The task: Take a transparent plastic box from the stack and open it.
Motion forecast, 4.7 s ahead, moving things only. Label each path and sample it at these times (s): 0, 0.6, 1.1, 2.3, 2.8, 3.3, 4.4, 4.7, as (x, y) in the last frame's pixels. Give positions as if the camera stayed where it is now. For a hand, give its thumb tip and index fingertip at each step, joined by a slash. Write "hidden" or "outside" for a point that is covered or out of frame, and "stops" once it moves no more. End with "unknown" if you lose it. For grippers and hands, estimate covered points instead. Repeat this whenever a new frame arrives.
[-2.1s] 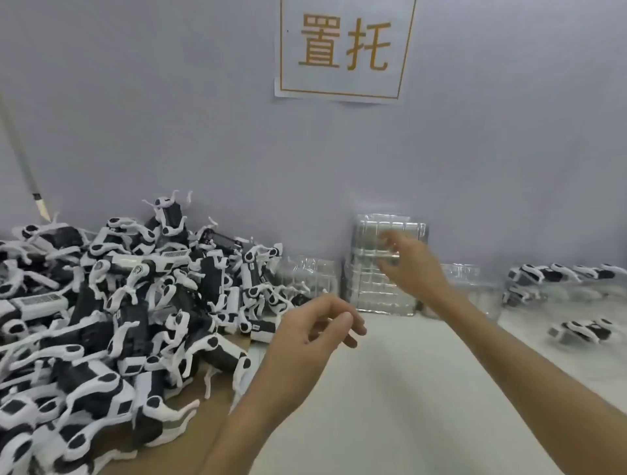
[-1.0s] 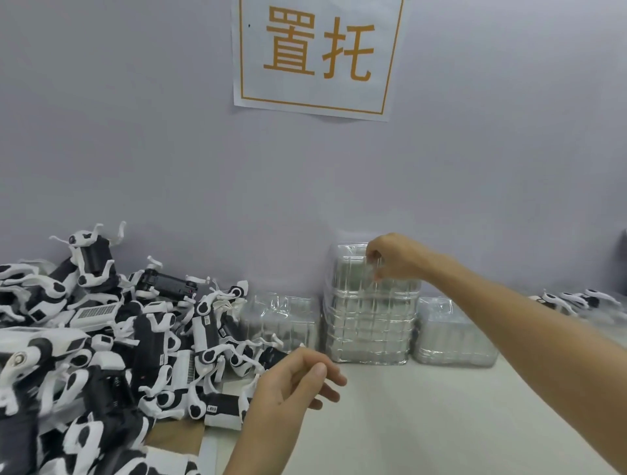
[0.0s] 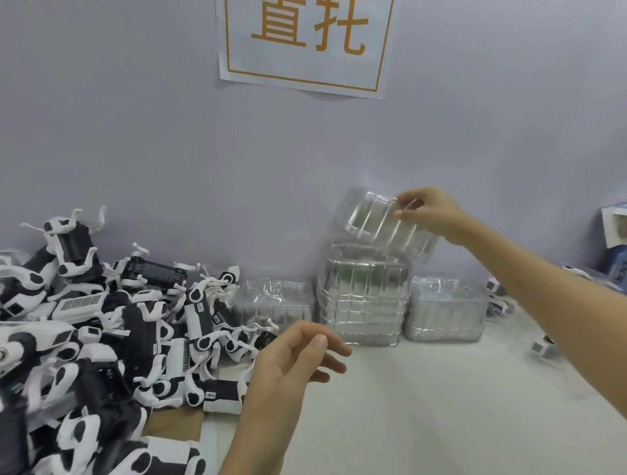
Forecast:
stack of clear plastic boxes: (388, 223) (417, 312) (390, 409) (324, 392) (397, 341) (381, 382) (391, 389) (391, 389)
clear plastic box: hidden hidden hidden hidden (322, 375) (200, 334) (328, 376) (328, 387)
left hand: (322, 340)/(340, 349) (416, 362)/(400, 317) (359, 389)/(375, 353) (308, 380)/(338, 345) (291, 382)/(318, 355) (182, 359)/(179, 353) (313, 385)/(333, 370) (321, 386)/(317, 373)
right hand: (398, 215)/(397, 209) (432, 287)/(433, 267) (368, 370)/(368, 329) (315, 402)/(330, 297) (378, 334)/(407, 269) (385, 416)/(363, 359) (332, 392)/(344, 368) (345, 384)/(348, 355)

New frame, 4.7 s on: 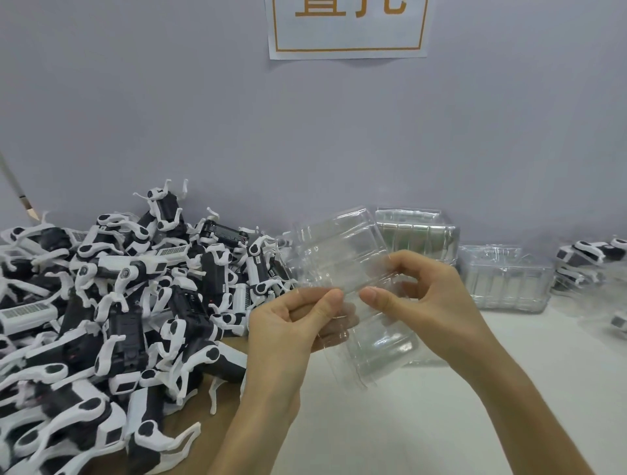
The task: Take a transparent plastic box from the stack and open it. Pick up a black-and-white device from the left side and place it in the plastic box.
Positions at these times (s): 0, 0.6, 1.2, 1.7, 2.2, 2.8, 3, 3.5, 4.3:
clear plastic box: (348, 299) (256, 277) (281, 284) (333, 366) (398, 435) outside outside outside outside
black-and-white robot dog toy: (219, 362) (219, 362) (219, 362) (219, 362) (219, 362) (216, 375) (266, 373) (425, 457) outside
clear plastic box: hidden (417, 236) (415, 293) hidden hidden hidden hidden hidden hidden
left hand: (338, 291)/(340, 289) (223, 259)/(237, 261) (220, 300)/(229, 285) (291, 399)/(286, 377) (228, 442)/(242, 429) (232, 355)/(235, 321) (293, 349)/(265, 321) (348, 445)/(339, 386) (329, 461)/(347, 416)
right hand: (359, 293)/(366, 275) (442, 262)/(454, 250) (436, 271)/(429, 243) (397, 282)/(379, 272) (374, 363)/(331, 357) (415, 372)/(392, 377) (397, 375)/(385, 351) (430, 401)/(423, 377) (457, 452)/(388, 426)

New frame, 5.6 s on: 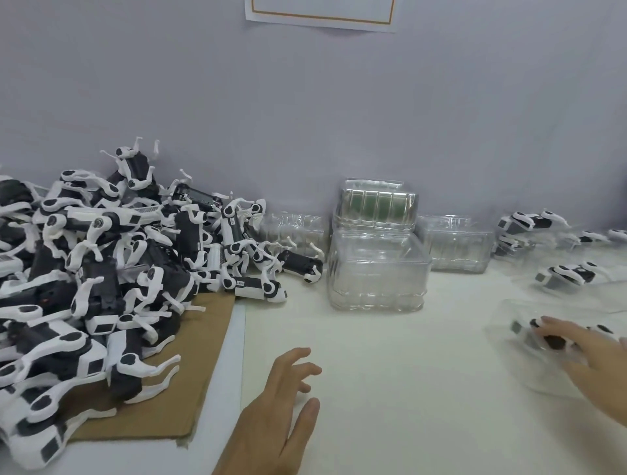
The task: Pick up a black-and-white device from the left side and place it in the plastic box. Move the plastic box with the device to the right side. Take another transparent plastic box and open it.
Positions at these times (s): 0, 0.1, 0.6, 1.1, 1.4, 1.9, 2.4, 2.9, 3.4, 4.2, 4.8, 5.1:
stack of clear plastic boxes: (378, 274) (378, 274) (378, 274) (378, 274) (378, 274) (378, 274) (378, 274) (378, 274) (378, 274) (370, 283) (405, 281) (408, 276)
clear plastic box: (558, 348) (553, 340) (532, 334) stops
black-and-white robot dog toy: (566, 337) (560, 327) (536, 322) stops
clear plastic box: hidden hidden (373, 256) (374, 245) (373, 256) (368, 252) (370, 249) (372, 241) (390, 176) (391, 202) (380, 208) (312, 305)
left hand: (319, 403)/(330, 375) (323, 412)/(332, 386) (326, 411)/(327, 379) (316, 407)/(321, 360) (318, 404)/(328, 365) (308, 395)/(322, 387) (299, 393)/(322, 383) (364, 259)/(367, 257) (319, 255)/(325, 250) (336, 291)/(315, 325) (352, 306)/(351, 287) (225, 298)/(243, 292)
right hand: (561, 367)/(528, 342) (565, 349)/(534, 331) (369, 267)/(365, 256) (385, 241)/(376, 233) (376, 249)/(368, 239) (374, 248)/(366, 237) (370, 235)/(359, 229) (376, 209)/(366, 200) (413, 169)/(408, 151) (379, 212)/(368, 200) (392, 195)/(381, 179) (316, 309)/(295, 307)

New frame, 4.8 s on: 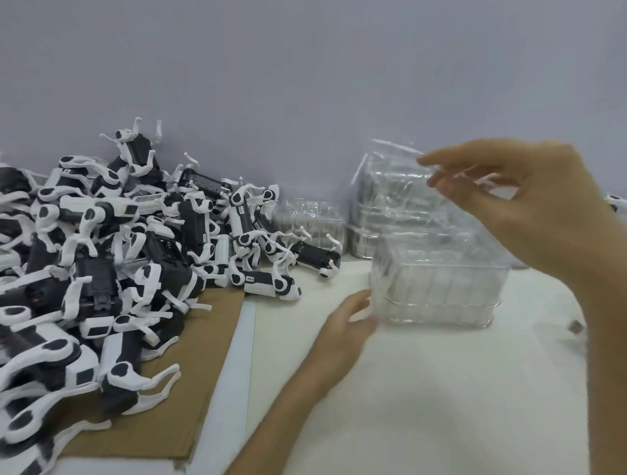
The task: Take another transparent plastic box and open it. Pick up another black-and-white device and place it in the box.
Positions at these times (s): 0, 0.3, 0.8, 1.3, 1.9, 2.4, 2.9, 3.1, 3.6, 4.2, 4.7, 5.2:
clear plastic box: (416, 196) (321, 330) (284, 402) (263, 399) (283, 429) (312, 446) outside outside outside outside outside outside
black-and-white robot dog toy: (266, 283) (266, 283) (266, 283) (259, 282) (350, 226) (338, 296) (295, 378) (295, 393) (289, 432) (295, 455) (428, 426) (616, 409)
left hand: (376, 311)/(374, 288) (229, 299)/(250, 293) (257, 358)/(261, 320) (252, 356)/(257, 317) (253, 358)/(250, 325) (257, 366)/(263, 328) (253, 365)/(262, 333) (252, 369)/(274, 350) (267, 386)/(288, 360) (275, 393)/(309, 371) (230, 370)/(246, 334) (236, 373)/(251, 338)
right hand: (433, 179)/(419, 157) (331, 321)/(307, 319) (296, 284)/(302, 277) (270, 291)/(296, 288) (392, 211)/(363, 219) (343, 267)/(310, 265) (308, 377)/(294, 338) (305, 384)/(292, 344) (361, 345)/(360, 317) (353, 360)/(351, 308) (391, 372)/(365, 353) (519, 392)/(495, 380)

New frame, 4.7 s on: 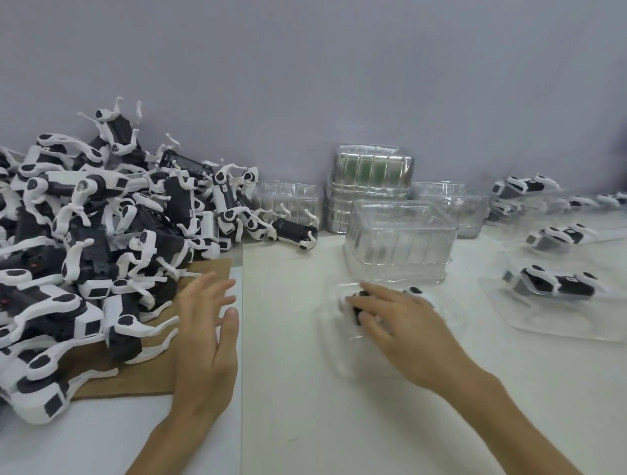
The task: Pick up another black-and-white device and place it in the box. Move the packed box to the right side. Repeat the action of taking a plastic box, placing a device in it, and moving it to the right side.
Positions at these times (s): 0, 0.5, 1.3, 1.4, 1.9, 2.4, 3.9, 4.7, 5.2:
clear plastic box: (390, 328) (495, 307) (497, 299) stops
black-and-white robot dog toy: (387, 305) (505, 288) stops
clear plastic box: hidden hidden (406, 232) (413, 228) (301, 263) (283, 283) (265, 282) (270, 282) (298, 341)
left hand: (231, 307)/(241, 282) (236, 310)/(246, 285) (249, 316)/(262, 295) (250, 316)/(263, 296) (282, 321)/(292, 310) (289, 317)/(292, 321) (245, 316)/(255, 308) (271, 327)/(278, 315) (241, 307)/(239, 279)
right hand: (363, 308)/(341, 298) (462, 321)/(444, 313) (404, 242)/(401, 230) (409, 231)/(404, 222) (314, 288)/(321, 270) (294, 322)/(299, 304) (407, 240)/(390, 222) (296, 325)/(290, 301) (317, 284)/(308, 284)

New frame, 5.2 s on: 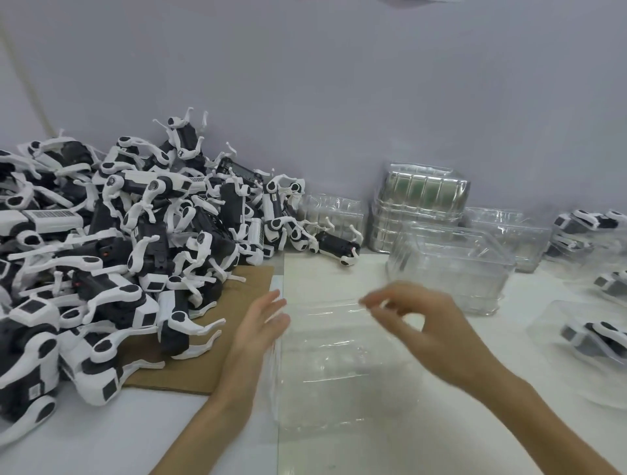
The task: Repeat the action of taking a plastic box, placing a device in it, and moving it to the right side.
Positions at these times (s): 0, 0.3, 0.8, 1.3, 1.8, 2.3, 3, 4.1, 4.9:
clear plastic box: (345, 362) (353, 367) (354, 368) (348, 376) (351, 385) (350, 373) (347, 327) (355, 351) (519, 350)
black-and-white robot dog toy: (338, 246) (338, 246) (328, 246) (379, 267) (349, 340) (349, 345) (349, 315) (361, 339) (532, 337)
left hand: (290, 318)/(287, 289) (296, 332)/(299, 301) (290, 332)/(294, 303) (295, 329)/(296, 301) (292, 326)/(311, 314) (298, 318)/(298, 309) (331, 344)/(287, 264) (310, 322)/(308, 304) (313, 344)/(335, 359)
right hand: (370, 305)/(360, 303) (351, 234)/(365, 232) (336, 252)/(336, 246) (408, 266)/(393, 257) (376, 353)/(364, 311) (407, 316)/(385, 326) (383, 328)/(406, 280) (356, 367)/(342, 317) (465, 334)/(442, 311)

